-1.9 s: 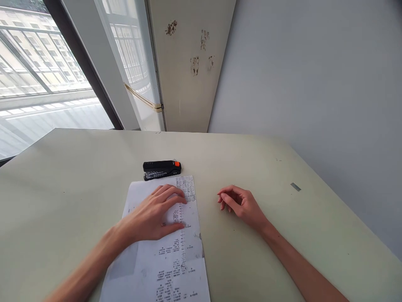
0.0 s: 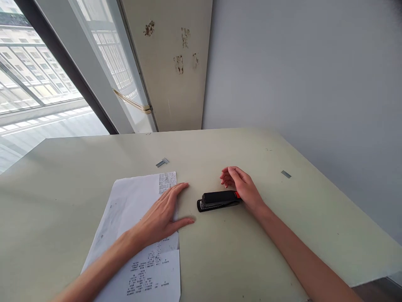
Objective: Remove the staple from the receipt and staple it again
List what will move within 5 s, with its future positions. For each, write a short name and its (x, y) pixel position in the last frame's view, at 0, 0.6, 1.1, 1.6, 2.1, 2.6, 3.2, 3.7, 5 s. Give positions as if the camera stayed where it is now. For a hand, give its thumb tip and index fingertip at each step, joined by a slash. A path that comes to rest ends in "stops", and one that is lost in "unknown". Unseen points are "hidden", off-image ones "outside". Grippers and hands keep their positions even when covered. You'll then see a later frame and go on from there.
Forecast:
strip of staples: (160, 164) (160, 164) (160, 164) (160, 164) hidden hidden (185, 204) stops
left hand: (192, 220)/(189, 186) (191, 221)/(193, 192) (200, 207)/(199, 204) (180, 213)/(179, 208) (165, 163)/(158, 164) (170, 183)/(171, 181) (180, 205)/(185, 203) (179, 205)/(182, 204) (181, 208)/(183, 203)
right hand: (228, 166)/(223, 175) (228, 167)/(219, 177) (208, 203)/(208, 198) (208, 208)/(208, 199) stops

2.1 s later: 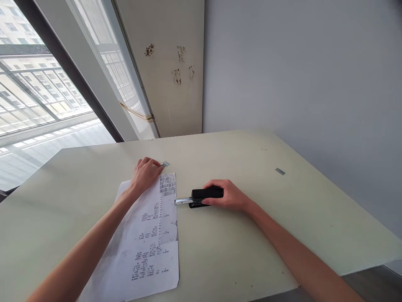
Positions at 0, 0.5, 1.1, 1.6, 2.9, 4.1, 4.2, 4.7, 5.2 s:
black stapler with orange button: (207, 196) (206, 196) (206, 197) (206, 197) (206, 197) (198, 214) (198, 215) (196, 212) (200, 208)
printed paper receipt: (141, 235) (141, 235) (141, 235) (141, 235) (141, 235) (141, 235) (141, 235) (143, 235) (144, 244)
left hand: (166, 165)/(159, 166) (168, 182)/(170, 180) (177, 201)/(182, 199) (177, 201)/(180, 200) (179, 203)/(181, 199) (187, 220)/(184, 220) (187, 220)/(184, 219) (160, 188)/(156, 179) (149, 182)/(146, 190)
right hand: (203, 202)/(203, 195) (203, 202)/(203, 196) (202, 204)/(203, 196) (202, 204)/(203, 197) (203, 204)/(204, 197) (195, 227)/(192, 216) (195, 227)/(192, 217) (195, 223)/(193, 212) (198, 216)/(197, 207)

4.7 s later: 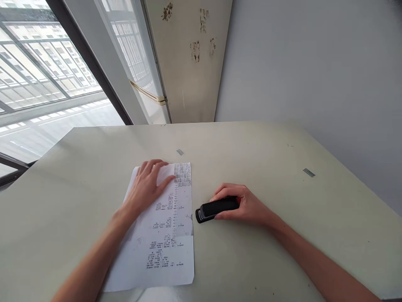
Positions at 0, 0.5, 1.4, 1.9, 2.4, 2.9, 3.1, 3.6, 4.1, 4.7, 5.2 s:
black stapler with orange button: (217, 208) (221, 203) (225, 198) (223, 200) (218, 201) (212, 200) stops
printed paper receipt: (157, 223) (157, 232) (164, 241) (178, 246) (177, 253) (178, 253) (179, 251) (180, 250) (181, 250) (183, 249) (183, 243)
left hand: (175, 177)/(170, 167) (163, 169)/(159, 177) (173, 173)/(168, 179) (176, 176)/(171, 168) (202, 249)/(210, 213) (205, 252)/(213, 217) (206, 250)/(212, 217) (205, 249)/(212, 216) stops
right hand: (215, 220)/(212, 207) (218, 212)/(217, 202) (219, 204)/(218, 195) (224, 194)/(218, 187) (214, 180)/(209, 184) (205, 181)/(202, 185) (204, 183)/(202, 184) (204, 183)/(202, 183) (206, 182)/(202, 184) (205, 183)/(203, 183) (207, 184)/(204, 181)

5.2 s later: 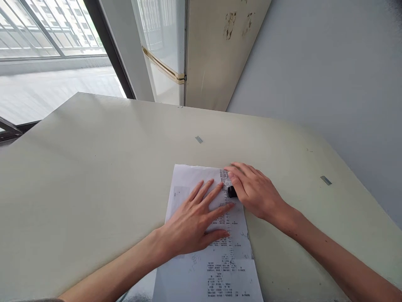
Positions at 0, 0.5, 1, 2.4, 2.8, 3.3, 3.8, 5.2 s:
black stapler with orange button: (234, 192) (249, 192) (242, 195) (219, 163) (213, 163) (215, 175) (214, 174) (218, 185)
printed paper receipt: (206, 230) (206, 223) (197, 241) (277, 186) (281, 182) (286, 184) stops
left hand: (228, 236)/(235, 206) (227, 232)/(237, 200) (215, 240)/(226, 212) (221, 168)/(217, 157) (206, 169)/(198, 164) (201, 186)/(205, 164) (177, 140)/(184, 147) (183, 154)/(189, 153)
right hand: (232, 174)/(224, 171) (226, 177)/(220, 165) (245, 186)/(234, 169) (296, 203)/(293, 181) (291, 196)/(281, 177) (234, 160)/(223, 159) (235, 163)/(225, 164) (222, 178)/(219, 190)

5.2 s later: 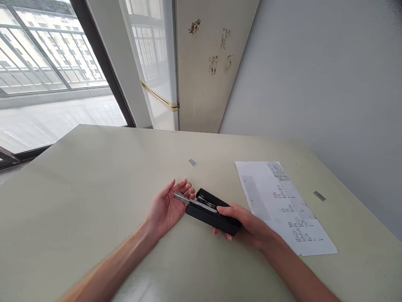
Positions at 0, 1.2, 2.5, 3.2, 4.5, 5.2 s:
black stapler with orange button: (212, 213) (200, 186) (181, 163) stops
printed paper receipt: (281, 205) (281, 205) (281, 205) (281, 205) (278, 206) (263, 202)
left hand: (178, 181)/(183, 181) (171, 183)/(176, 186) (176, 179)/(188, 180) (172, 169)/(180, 169) (204, 210)/(199, 217) (203, 210)/(199, 216)
right hand: (215, 206)/(214, 219) (202, 190)/(201, 183) (312, 199)/(310, 198) (289, 193)/(285, 190) (290, 192)/(288, 182) (287, 193)/(283, 183)

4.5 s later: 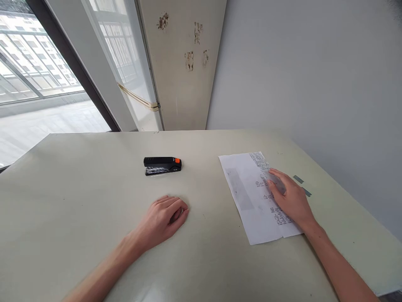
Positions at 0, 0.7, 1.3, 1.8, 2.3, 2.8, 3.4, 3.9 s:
black stapler with orange button: (163, 165) (163, 165) (163, 165) (163, 165) (163, 165) (163, 165) (203, 179) (243, 208)
printed paper receipt: (259, 196) (245, 194) (228, 220) (204, 242) (165, 252) (153, 251) stops
left hand: (186, 211)/(182, 218) (186, 210)/(183, 217) (186, 209)/(184, 214) (196, 233)/(204, 202) (152, 243)/(163, 211) (151, 184)/(152, 164) (203, 179)/(199, 170) (246, 218)/(243, 199)
right hand: (270, 181)/(268, 171) (267, 183)/(263, 173) (256, 193)/(247, 181) (251, 202)/(238, 194) (251, 200)/(240, 191) (251, 201)/(241, 192) (252, 199)/(241, 194) (259, 191)/(243, 189)

